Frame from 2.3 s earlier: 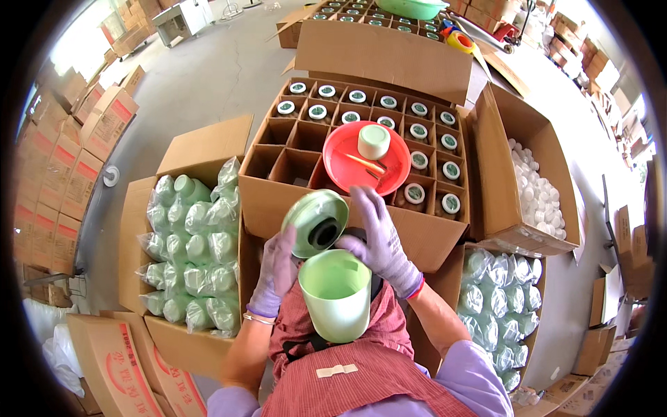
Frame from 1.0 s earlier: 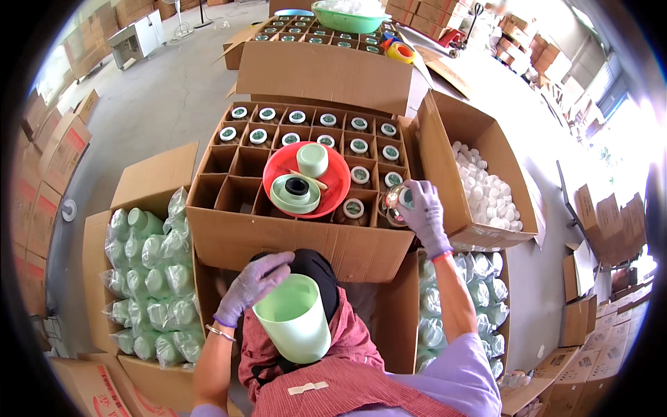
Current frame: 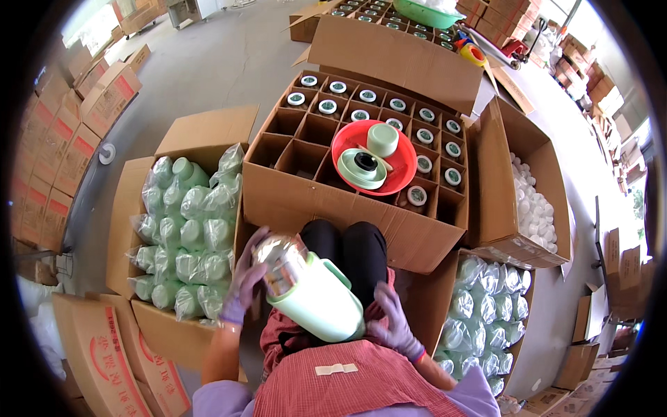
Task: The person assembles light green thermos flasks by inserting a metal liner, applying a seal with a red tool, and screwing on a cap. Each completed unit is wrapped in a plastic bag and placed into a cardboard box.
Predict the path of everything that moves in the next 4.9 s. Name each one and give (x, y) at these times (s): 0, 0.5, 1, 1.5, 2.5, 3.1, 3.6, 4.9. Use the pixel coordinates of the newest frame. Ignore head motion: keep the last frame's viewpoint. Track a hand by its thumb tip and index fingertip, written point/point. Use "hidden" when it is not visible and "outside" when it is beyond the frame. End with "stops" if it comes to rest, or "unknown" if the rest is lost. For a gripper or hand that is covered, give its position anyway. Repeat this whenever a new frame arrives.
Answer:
light green thermos body: (319, 300) (284, 302) (299, 290) (305, 264) (337, 288) (341, 298) (343, 308) (357, 272)
green thermos base with black center: (362, 167) (362, 167) (362, 167) (362, 167) (327, 178) (342, 261) (345, 275) (399, 257)
silver thermos liner: (280, 264) (306, 310) (315, 283) (357, 270) (337, 274) hidden hidden hidden
left hand: (264, 265)/(268, 235) (251, 298)/(262, 284) (279, 284)/(288, 272) (270, 261)/(275, 245) (316, 181)/(338, 172) (336, 282)/(346, 261) (335, 271)/(342, 263) (319, 240)/(332, 229)
right hand: (369, 325)/(374, 292) (305, 340)/(294, 280) (313, 321)/(306, 252) (339, 305)/(358, 239) (342, 195)/(342, 164) (350, 238)/(344, 229) (343, 272)/(329, 250) (408, 252)/(403, 213)

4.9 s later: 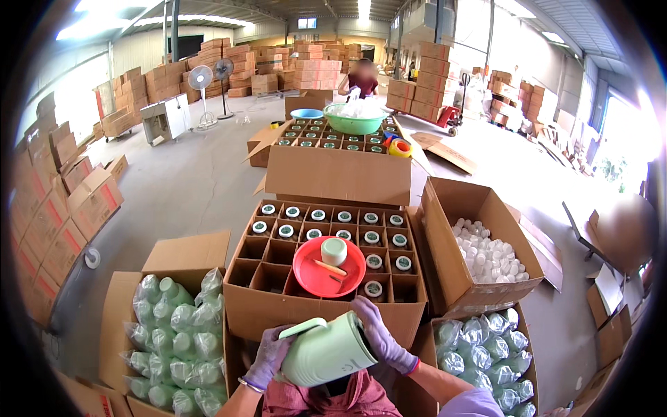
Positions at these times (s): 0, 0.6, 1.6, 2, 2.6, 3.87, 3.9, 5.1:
light green thermos body: (326, 351) (322, 338) (276, 358) (275, 358) (284, 358) (274, 358) (278, 356) (276, 324)
green thermos base with black center: (362, 337) (361, 333) (294, 342) (295, 345) (314, 349) hidden hidden hidden
small red tool: (338, 280) (338, 280) (345, 285) (335, 291) (320, 329) (346, 280) stops
left hand: (295, 337)/(304, 327) (312, 340)/(318, 330) (242, 348)/(249, 348) (245, 338)/(253, 344) (254, 342)/(259, 341) (272, 380)/(269, 374) (275, 380)/(271, 374) (274, 359)/(280, 351)
right hand: (365, 330)/(357, 303) (363, 312)/(346, 308) (342, 279)/(347, 276) (323, 301)/(321, 299) (313, 337)/(319, 341) (474, 275)/(473, 275) (478, 275)/(478, 275) (334, 307)/(326, 293)

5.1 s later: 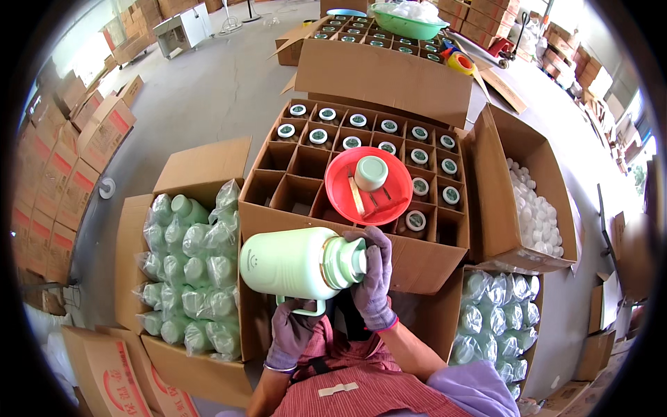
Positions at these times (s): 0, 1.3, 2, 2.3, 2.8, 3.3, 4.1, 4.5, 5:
light green thermos body: (297, 264) (288, 245) (351, 329) (339, 326) (339, 326) (339, 326) (339, 326) (337, 344) (315, 340)
light green cup cap: (370, 173) (351, 271) (341, 290) (329, 292) (329, 292) (329, 292) (329, 292) (338, 305) hidden
clear plastic bag: hidden hidden (153, 216) (153, 216) (162, 216) (149, 173) (297, 245) (347, 326) (296, 330)
left hand: (292, 303)/(298, 292) (267, 287)/(282, 277) (285, 333)/(296, 319) (171, 217)/(169, 214) (177, 219)/(175, 221) (94, 201)/(105, 178) (280, 280)/(285, 274) (301, 375)/(306, 364) (283, 356)/(287, 339)
right hand: (372, 251)/(364, 231) (340, 294)/(351, 275) (344, 277)/(329, 271) (280, 230)/(269, 212) (264, 222)/(251, 197) (255, 220)/(247, 176) (369, 261)/(370, 248) (376, 377)/(374, 371) (375, 376)/(369, 372)

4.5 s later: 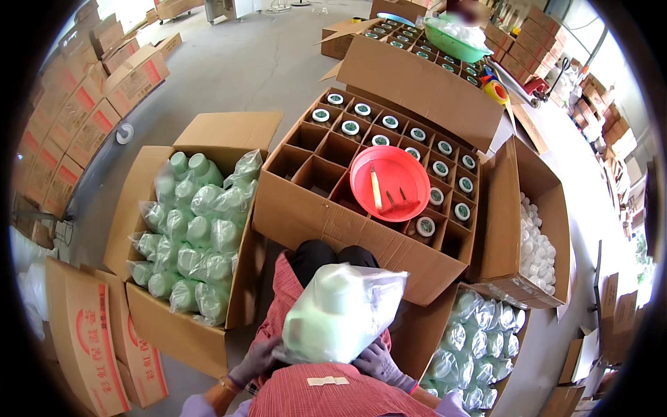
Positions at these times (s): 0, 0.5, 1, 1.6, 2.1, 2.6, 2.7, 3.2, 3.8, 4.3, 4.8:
light green thermos body: (325, 328) (305, 319) (196, 176) (222, 164) stops
light green cup cap: (338, 289) hidden hidden (225, 158) (225, 158) hidden hidden hidden hidden hidden hidden
knife with pale handle: (375, 188) (375, 188) (375, 188) (375, 188) (375, 188) (375, 188) (375, 188) (375, 188) (374, 181) (372, 177) (332, 254)
clear plastic bag: (342, 311) (291, 304) (198, 174) (220, 159) stops
light green thermos body: (208, 175) (208, 175) (208, 175) (208, 175) (200, 183) (192, 158) (190, 148) (312, 284) (320, 289) (325, 282) (276, 214)
light green cup cap: (199, 164) (199, 164) (199, 164) (199, 164) (197, 172) (178, 137) (173, 121) (300, 234) (348, 171) (406, 173) (406, 173)
left hand: (284, 351)/(290, 342) (270, 329)/(278, 313) (200, 199)/(205, 192) (226, 173)/(229, 178) (215, 192)/(215, 192) (192, 166)/(189, 164) (174, 160)/(171, 154) (303, 226)/(317, 218) (285, 215)/(318, 222) (327, 261)/(333, 241) (304, 256)/(308, 212)
right hand: (356, 369)/(356, 362) (355, 368)/(351, 363) (272, 188)/(266, 168) (326, 214)/(322, 206) (364, 260)/(363, 258) (373, 264)/(372, 256) (375, 264)/(374, 256) (296, 265)/(302, 223) (360, 172)/(360, 162) (370, 185)/(376, 174) (347, 260)/(338, 238)

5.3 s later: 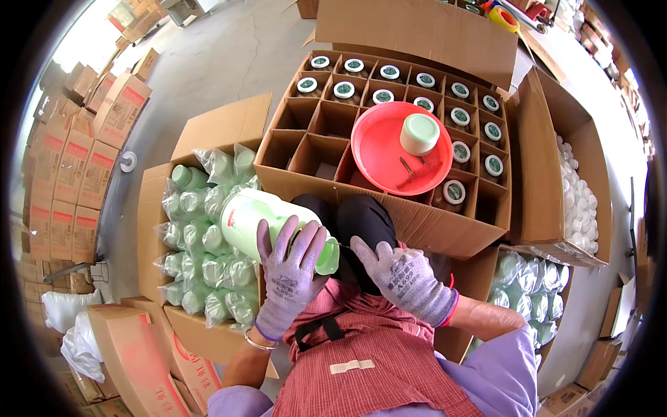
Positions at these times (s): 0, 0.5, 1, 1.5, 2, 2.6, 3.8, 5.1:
knife with pale handle: (352, 250) (339, 279) (336, 309) (324, 297) (389, 150) stops
light green thermos body: (273, 229) (275, 236) (278, 241) (267, 237) (249, 205) (334, 285) stops
green thermos base with black center: hidden hidden hidden hidden hidden (335, 248) (350, 182) (378, 146)
silver thermos liner: (452, 194) (452, 194) (452, 194) (452, 194) (452, 194) (452, 194) (452, 194) (338, 186)
left hand: (326, 267)/(320, 231) (324, 269)/(309, 249) (320, 274)/(290, 251) (310, 264)/(269, 240) (195, 262)/(196, 232) (252, 236)/(274, 224) (346, 232)/(345, 195) (290, 168)/(327, 155)
right hand: (377, 265)/(361, 240) (348, 288)/(343, 279) (328, 299)/(305, 304) (322, 286)/(303, 289) (343, 179)/(353, 137) (379, 234)/(380, 216) (364, 175)/(353, 155) (340, 229)/(350, 163)

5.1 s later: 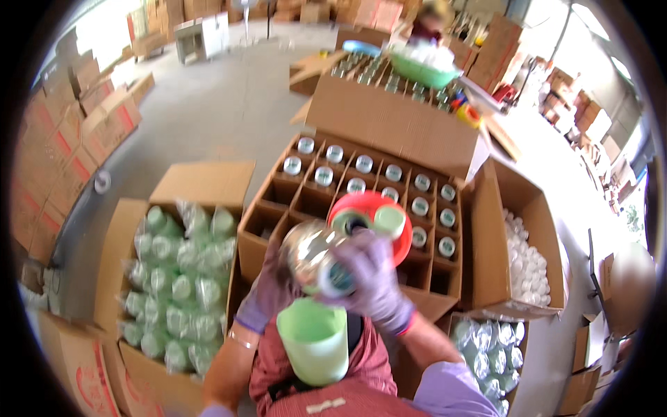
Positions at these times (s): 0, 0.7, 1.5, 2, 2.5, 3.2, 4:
light green thermos body: (315, 342) (297, 349) (259, 346) (262, 326) (302, 339) (305, 339) (310, 348)
green thermos base with black center: (352, 224) (352, 224) (352, 224) (352, 224) (352, 224) (306, 238) (308, 332)
silver thermos liner: (318, 261) (264, 309) (276, 329) (277, 317) (305, 328) (304, 330) hidden
left hand: (269, 241)/(304, 234) (249, 306)/(244, 273) (264, 327)/(267, 307) (267, 326)/(269, 309) (307, 334)/(298, 315) (308, 264)/(302, 226) (306, 365)/(313, 326)
right hand: (318, 294)/(334, 243) (336, 349)/(334, 324) (279, 354)/(260, 311) (268, 347)/(258, 283) (345, 298)/(337, 286) (309, 251)/(319, 229) (299, 312)/(293, 302)

